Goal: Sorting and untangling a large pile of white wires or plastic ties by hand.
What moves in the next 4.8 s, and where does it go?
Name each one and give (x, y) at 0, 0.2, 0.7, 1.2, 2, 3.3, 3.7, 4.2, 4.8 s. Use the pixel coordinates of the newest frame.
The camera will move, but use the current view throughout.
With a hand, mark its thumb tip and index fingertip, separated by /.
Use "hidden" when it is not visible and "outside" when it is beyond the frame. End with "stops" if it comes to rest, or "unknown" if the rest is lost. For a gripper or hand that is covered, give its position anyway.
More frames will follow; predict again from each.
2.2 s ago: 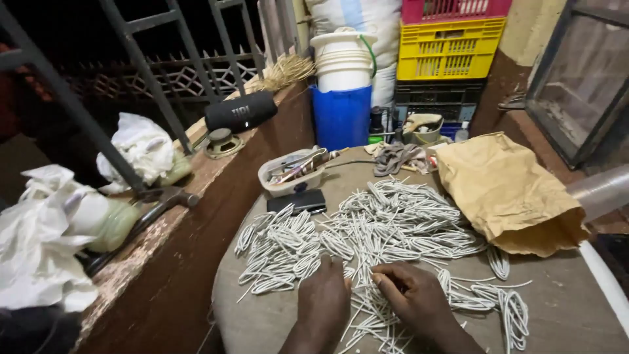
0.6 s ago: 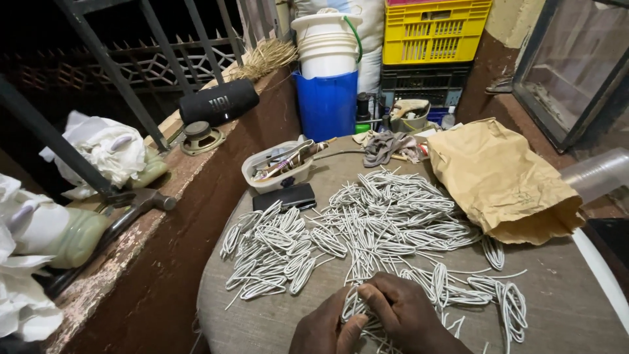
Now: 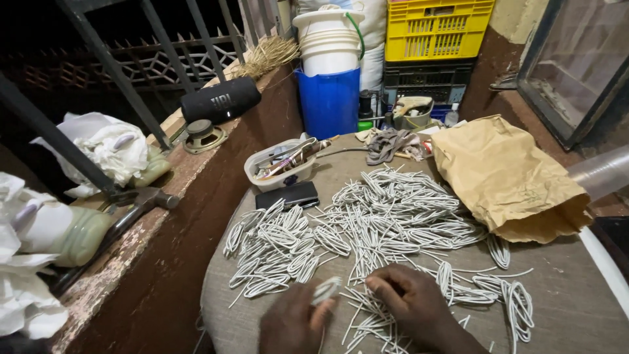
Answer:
small white cord coil: (326, 290) (298, 293) stops
white cord coil with loose tail: (332, 240) (332, 240) (343, 244) (294, 240) (269, 297) (267, 307) stops
white cord coil: (444, 279) (444, 279) (444, 279) (429, 282) (405, 286) (329, 308) (321, 310) (271, 272) hidden
white cord coil: hidden hidden hidden hidden hidden (416, 274) (416, 274) (419, 277) (309, 303)
left hand: (332, 302)/(322, 287) (301, 310)/(291, 287) (314, 258)/(344, 230) (292, 252)/(295, 232) (283, 306)/(264, 281) (337, 329)/(331, 284) (328, 329)/(331, 288) (273, 280)/(275, 251) (318, 312)/(317, 293)
right hand: (372, 282)/(367, 285) (376, 276)/(375, 276) (428, 244)/(445, 243) (447, 257)/(441, 251) (410, 306)/(420, 286) (382, 304)/(381, 306) (412, 292)/(427, 278) (419, 282)/(430, 265) (377, 293)/(379, 275)

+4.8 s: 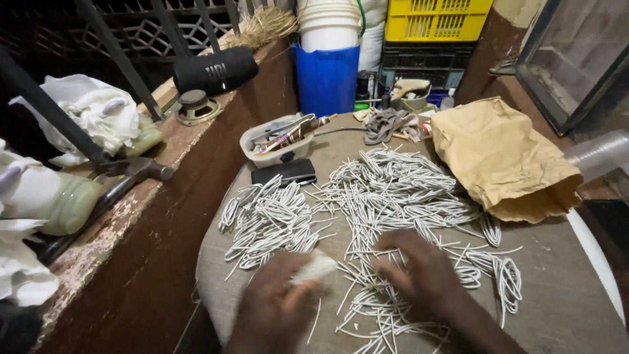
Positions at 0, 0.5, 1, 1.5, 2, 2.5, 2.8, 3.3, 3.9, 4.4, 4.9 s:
white cord coil: (314, 267) (229, 247) (252, 272) (241, 279) stops
white cord coil: hidden hidden (434, 225) (410, 241) (361, 272) (290, 259) (223, 277) (233, 257) (240, 255) stops
white cord coil: (466, 272) (466, 272) (466, 272) (466, 272) (466, 272) (466, 272) (466, 272) (466, 272) (447, 273) (399, 286) (369, 282)
left hand: (319, 280)/(318, 263) (229, 247)/(234, 224) (246, 253)/(235, 229) (220, 278)/(209, 254) (360, 300)/(352, 261) (289, 272)/(283, 262) (235, 271)/(223, 276) (238, 255)/(233, 256) (319, 286)/(315, 261) (410, 301)/(400, 265) (381, 280)/(379, 286)
right hand: (375, 265)/(377, 248) (417, 229)/(415, 225) (442, 238)/(439, 219) (400, 251)/(414, 228) (373, 283)/(375, 270) (375, 289)/(375, 240) (373, 286)/(369, 257) (381, 266)/(381, 270) (445, 288)/(440, 266) (406, 302)/(408, 300) (487, 291)/(518, 259)

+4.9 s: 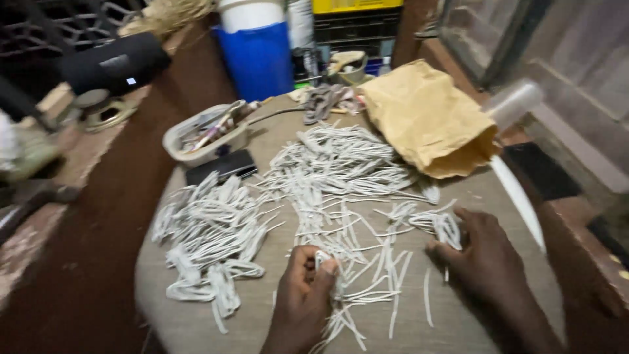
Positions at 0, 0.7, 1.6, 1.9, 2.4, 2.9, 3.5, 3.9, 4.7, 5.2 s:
white cord coil: (322, 264) (319, 275) (306, 305) (214, 233) hidden hidden hidden hidden hidden hidden
long white cord coil: (447, 230) (360, 283) (381, 275) (384, 283) (328, 309) (224, 235) (222, 241) stops
oval white cord coil: hidden (432, 225) (432, 225) (432, 225) (432, 225) (432, 225) (418, 218) (418, 227) (418, 245) (415, 260)
small white cord coil: (402, 211) (402, 211) (402, 211) (402, 211) (402, 211) (402, 211) (404, 212) (404, 226) (404, 257) (381, 269)
left hand: (331, 260)/(331, 265) (299, 260)/(309, 255) (320, 298)/(318, 283) (230, 242)/(220, 213) (338, 310)/(338, 304) (223, 256)/(205, 213) (298, 273)/(303, 248) (306, 299)/(317, 284) (331, 293)/(339, 279) (384, 316)/(375, 272)
right hand: (432, 247)/(455, 211) (338, 297)/(334, 285) (352, 279)/(356, 271) (356, 286)/(358, 282) (324, 317)/(303, 291) (429, 243)/(424, 235) (422, 233)/(414, 206) (393, 207)/(396, 214) (394, 250)/(412, 240) (397, 269)/(406, 255)

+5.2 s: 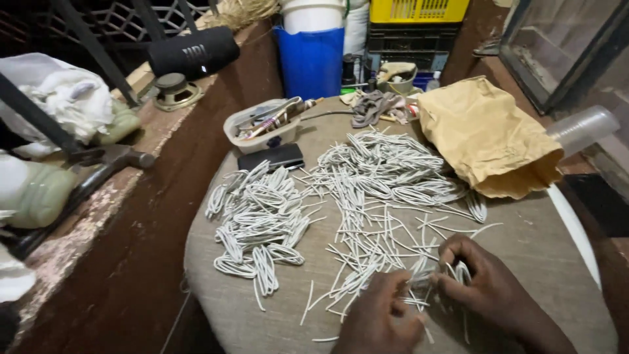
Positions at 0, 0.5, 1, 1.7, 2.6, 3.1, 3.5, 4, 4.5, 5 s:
oval white cord coil: (455, 273) (474, 262) (425, 286) (352, 227) (312, 267) (298, 257) (304, 254) stops
small white cord coil: (421, 275) (424, 275) (392, 276) (212, 206) (217, 196) hidden hidden hidden hidden hidden
white cord coil: hidden hidden hidden hidden hidden hidden hidden (385, 183) (368, 239) (385, 235)
tangled bunch of white cord coils: hidden hidden hidden hidden hidden hidden hidden hidden (416, 190) (396, 204)
left hand: (422, 320)/(415, 277) (395, 302)/(406, 279) (406, 281)/(401, 260) (198, 220)/(203, 207) (221, 200)/(217, 187) (238, 185)/(240, 176) (204, 190)/(214, 186) (209, 198)/(213, 194) (202, 205)/(205, 198) (381, 240)/(393, 236)
right hand: (436, 279)/(447, 267) (455, 258)/(448, 261) (399, 297)/(414, 284) (344, 242)/(336, 201) (319, 280)/(304, 250) (299, 264)/(300, 235) (382, 197)/(384, 187) (371, 200)/(376, 178) (386, 220)/(383, 208) (400, 214)/(399, 196)

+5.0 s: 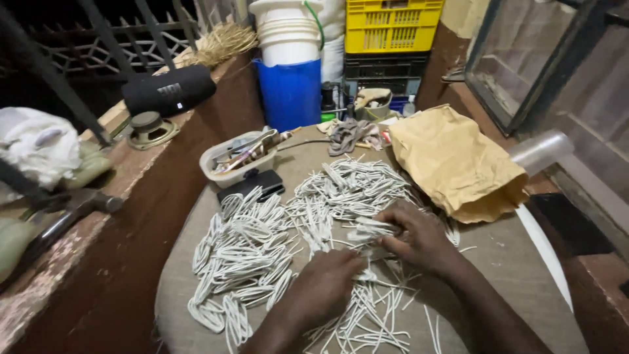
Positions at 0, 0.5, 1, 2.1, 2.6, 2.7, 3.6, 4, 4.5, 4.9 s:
white cord coil: (362, 265) (330, 224) (355, 231) (347, 233) (326, 232) (326, 234) (328, 236) (343, 235) (352, 244) (327, 216)
tangled bunch of white cord coils: (374, 231) (415, 218) (392, 226) (393, 212) (389, 228) (387, 226) (380, 228) (384, 223) (411, 215) (405, 217)
left hand: (358, 272)/(370, 265) (338, 229)/(339, 229) (386, 247)/(361, 224) (356, 233)/(346, 233) (350, 227)/(349, 233) (348, 227)/(340, 236) (351, 233)/(348, 237) (355, 234)/(347, 233) (361, 244)/(355, 235) (332, 217)/(327, 220)
right hand: (377, 241)/(376, 223) (426, 215)/(408, 197) (383, 235)/(391, 225) (386, 209)/(392, 221) (391, 225)/(387, 245) (391, 226)/(382, 249) (376, 232)/(376, 239) (378, 230)/(378, 212) (410, 218)/(408, 218) (393, 220)/(392, 208)

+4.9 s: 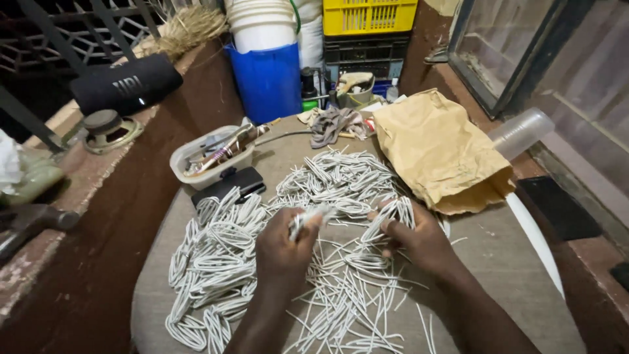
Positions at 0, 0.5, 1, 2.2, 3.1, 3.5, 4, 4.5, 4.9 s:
white cord coil: (308, 220) (278, 176) (282, 209) (288, 212) hidden hidden hidden hidden hidden
tangled bunch of white cord coils: (391, 217) (377, 226) (291, 162) (292, 172) stops
white cord coil: (366, 262) (366, 262) (366, 262) (366, 262) (358, 257) (357, 281) (299, 211) (291, 216) (275, 187)
left hand: (313, 222)/(309, 224) (289, 167)/(293, 192) (290, 198)/(286, 220) (290, 225)/(278, 210) (330, 268)/(326, 249) (341, 302)/(332, 298) (293, 230)/(295, 229) (301, 228)/(284, 213) (277, 203)/(272, 197)
right hand: (378, 221)/(377, 207) (370, 230)/(367, 216) (280, 156)/(282, 143) (302, 145)/(313, 154) (368, 330)/(384, 277) (380, 295)/(376, 272) (354, 225)/(355, 200) (349, 201)/(357, 185) (326, 193)/(336, 186)

